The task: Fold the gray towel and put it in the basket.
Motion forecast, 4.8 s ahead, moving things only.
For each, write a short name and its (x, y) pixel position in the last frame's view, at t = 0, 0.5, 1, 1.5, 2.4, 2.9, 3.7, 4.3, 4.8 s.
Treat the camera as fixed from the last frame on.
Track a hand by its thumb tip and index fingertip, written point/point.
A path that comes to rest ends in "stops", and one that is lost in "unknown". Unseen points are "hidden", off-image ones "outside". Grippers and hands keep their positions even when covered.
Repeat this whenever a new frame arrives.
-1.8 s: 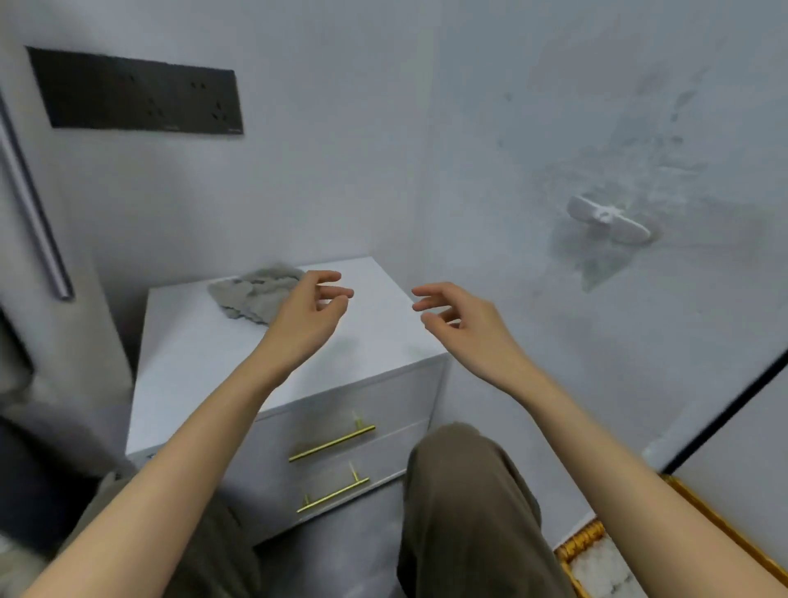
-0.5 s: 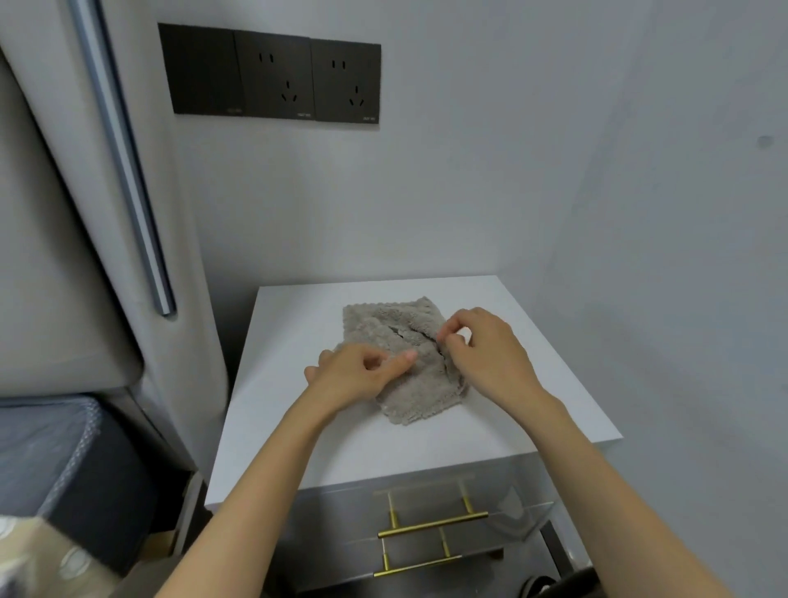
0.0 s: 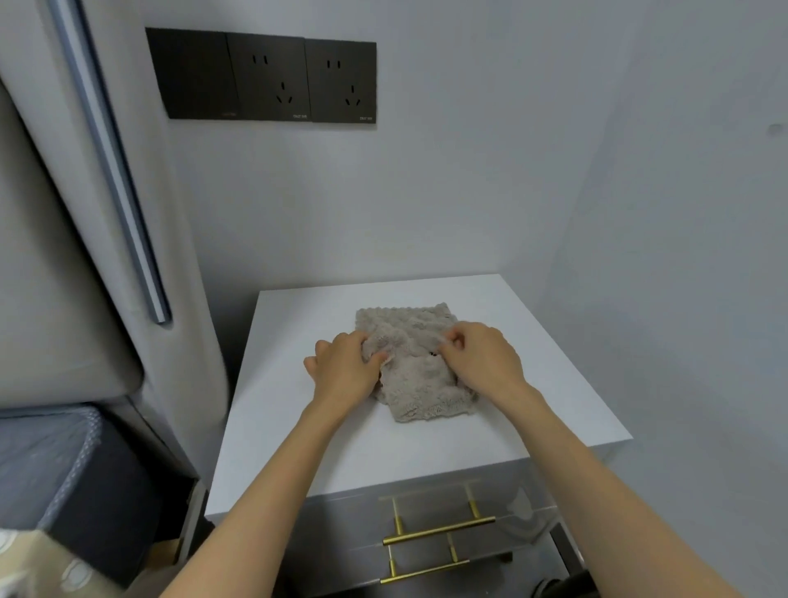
gray towel: (412, 360) (446, 361) (450, 376) (474, 414) (473, 410) (478, 375) (457, 390) (459, 379) (453, 385)
left hand: (383, 343)/(373, 353) (350, 329)/(350, 316) (382, 357)/(409, 335) (401, 357)/(406, 352) (376, 357)/(357, 328) (352, 319)/(359, 319) (357, 335)/(337, 333) (356, 322)/(346, 337) (358, 347)/(336, 333)
right hand: (443, 339)/(442, 349) (573, 341)/(563, 333) (491, 391)/(469, 357) (597, 411)/(604, 429) (563, 366)/(574, 334) (595, 327)/(586, 330) (549, 345)/(563, 354) (559, 336)/(570, 355) (553, 361)/(568, 370)

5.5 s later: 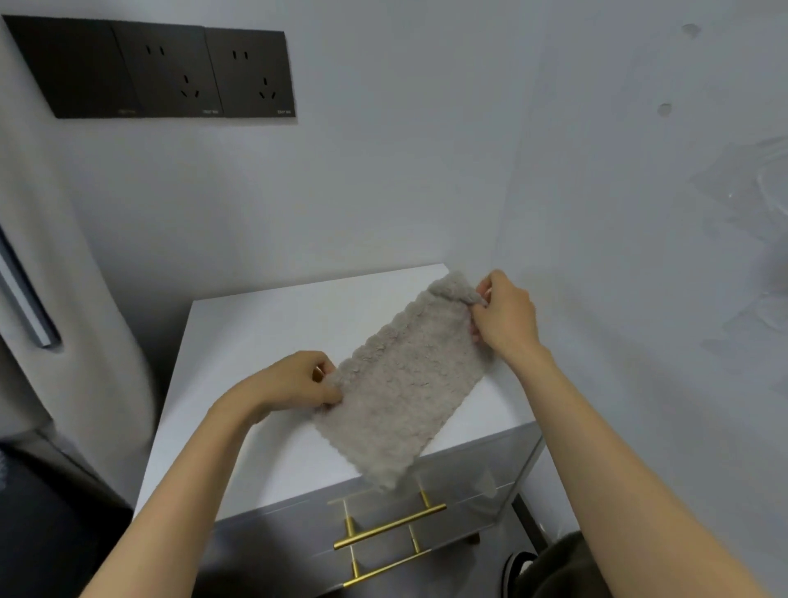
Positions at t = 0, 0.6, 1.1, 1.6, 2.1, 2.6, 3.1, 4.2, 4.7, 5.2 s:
gray towel: (406, 380) (408, 365) (402, 361) (405, 360) (401, 352) (399, 347) (401, 349) (406, 352) (409, 357) (415, 364)
left hand: (340, 395)/(334, 389) (394, 403)/(369, 343) (393, 448)/(408, 404) (378, 405)/(372, 419) (364, 381)/(352, 402) (396, 415)/(415, 402) (368, 405)/(383, 384) (389, 397)/(403, 380) (373, 403)/(385, 377) (364, 378)/(371, 382)
right hand: (486, 301)/(479, 297) (426, 321)/(405, 308) (469, 437)/(438, 406) (472, 406)/(465, 414) (463, 365)/(456, 370) (448, 390)/(441, 390) (463, 420)/(432, 392) (448, 417)/(424, 396) (468, 394)/(445, 367) (482, 372)/(462, 381)

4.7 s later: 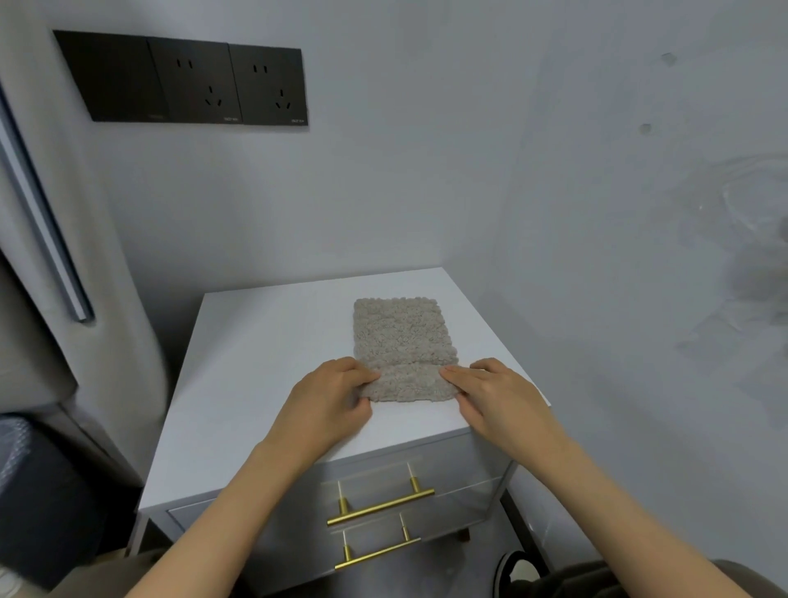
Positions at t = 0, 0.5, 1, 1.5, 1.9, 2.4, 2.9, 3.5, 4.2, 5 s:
gray towel: (404, 350) (409, 356) (415, 361) (412, 349) (412, 356) (416, 371) (413, 375) (411, 372) (417, 376) (618, 474)
left hand: (369, 390)/(381, 368) (362, 368)/(368, 372) (376, 357)/(365, 366) (392, 375)/(406, 359) (369, 384)/(390, 355) (375, 365)/(371, 382) (384, 369)/(400, 361) (380, 387)/(393, 354) (385, 365)/(371, 375) (562, 424)/(551, 414)
right hand: (458, 387)/(438, 361) (472, 366)/(453, 374) (452, 363)/(479, 402) (440, 401)/(419, 376) (450, 394)/(432, 363) (457, 365)/(459, 368) (449, 381)/(425, 362) (450, 390)/(428, 358) (438, 374)/(458, 382) (650, 503)/(644, 470)

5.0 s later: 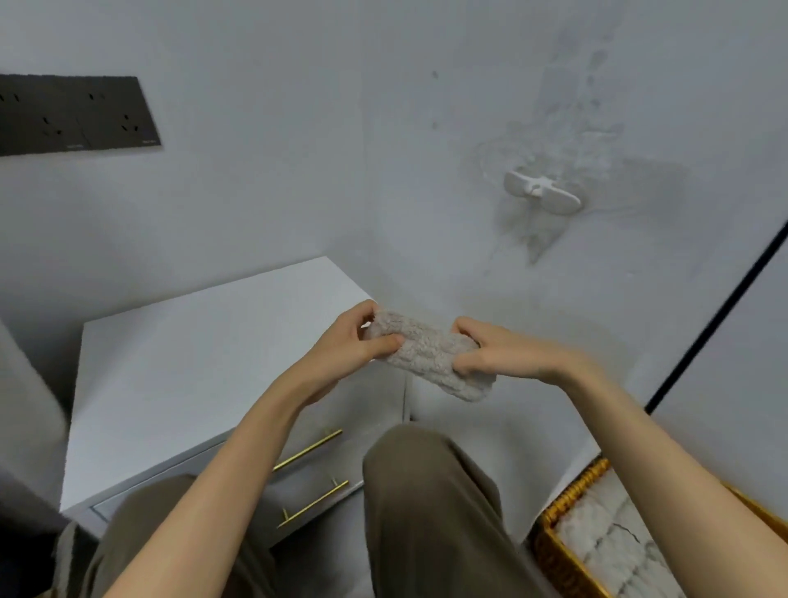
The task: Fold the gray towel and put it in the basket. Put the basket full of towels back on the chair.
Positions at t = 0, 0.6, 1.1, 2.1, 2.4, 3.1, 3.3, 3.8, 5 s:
gray towel: (428, 354) (665, 509) (760, 578) (719, 579) (723, 574) (727, 580) stops
left hand: (401, 337)/(394, 334) (644, 474)/(628, 459) (711, 507)/(684, 477) (671, 508)/(672, 493) (671, 509)/(673, 496) (673, 501)/(678, 490) (667, 490)/(675, 481) (538, 400)/(547, 384) (291, 126)/(299, 133)
right hand: (454, 369)/(457, 354) (659, 534)/(640, 484) (743, 560)/(759, 562) (727, 573)/(745, 593) (716, 579)/(727, 541) (711, 546)/(709, 524) (711, 540)/(702, 516) (596, 447)/(580, 423) (357, 118)/(347, 115)

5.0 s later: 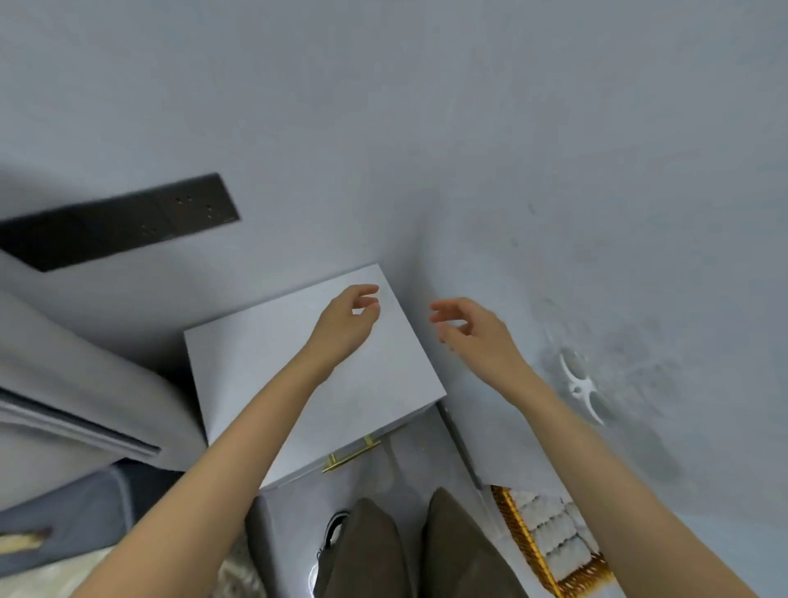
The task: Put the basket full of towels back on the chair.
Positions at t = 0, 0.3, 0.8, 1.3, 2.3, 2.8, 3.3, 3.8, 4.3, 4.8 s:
gray towel: (608, 532) (608, 532) (608, 532) (608, 532) (608, 532) (608, 532) (611, 534) (628, 551) outside outside
orange wicker basket: (560, 536) (560, 536) (560, 536) (560, 536) (560, 536) (560, 536) (578, 513) (589, 523) (715, 594) outside
left hand: (374, 301)/(377, 283) (380, 302)/(389, 276) (573, 469)/(575, 421) outside outside (680, 581)/(638, 562) (552, 527)/(522, 518) (543, 548)/(523, 526) outside outside
right hand: (437, 324)/(427, 307) (511, 341)/(490, 315) (727, 555)/(681, 505) outside outside (774, 544)/(751, 514) (630, 482)/(632, 456) (665, 484)/(658, 464) outside outside

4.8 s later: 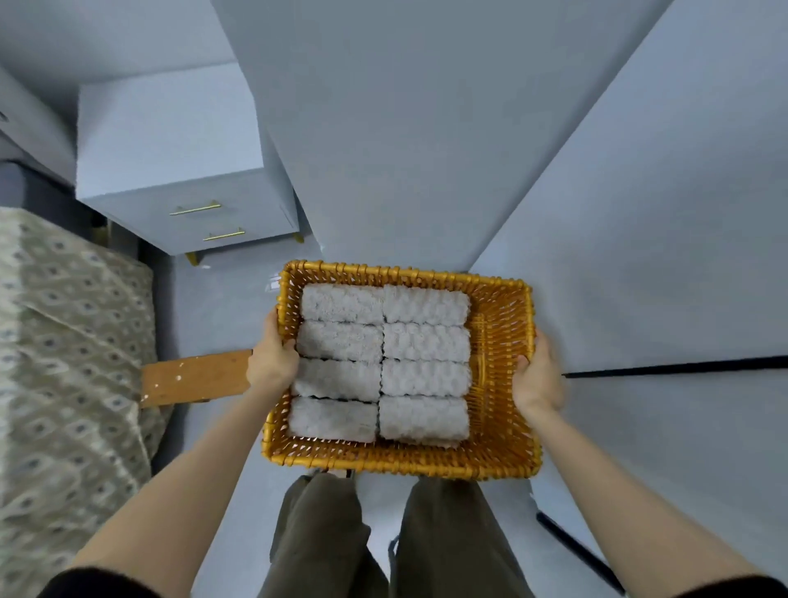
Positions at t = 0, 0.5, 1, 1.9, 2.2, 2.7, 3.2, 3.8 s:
gray towel: (424, 419) (391, 531) outside outside outside outside outside outside
orange wicker basket: (404, 370) (397, 470) outside outside outside outside outside outside
left hand: (289, 338)/(277, 306) (305, 388)/(311, 347) (390, 580)/(409, 529) outside outside outside outside outside
right hand: (527, 355)/(533, 329) (538, 565)/(560, 539) outside outside outside outside outside outside

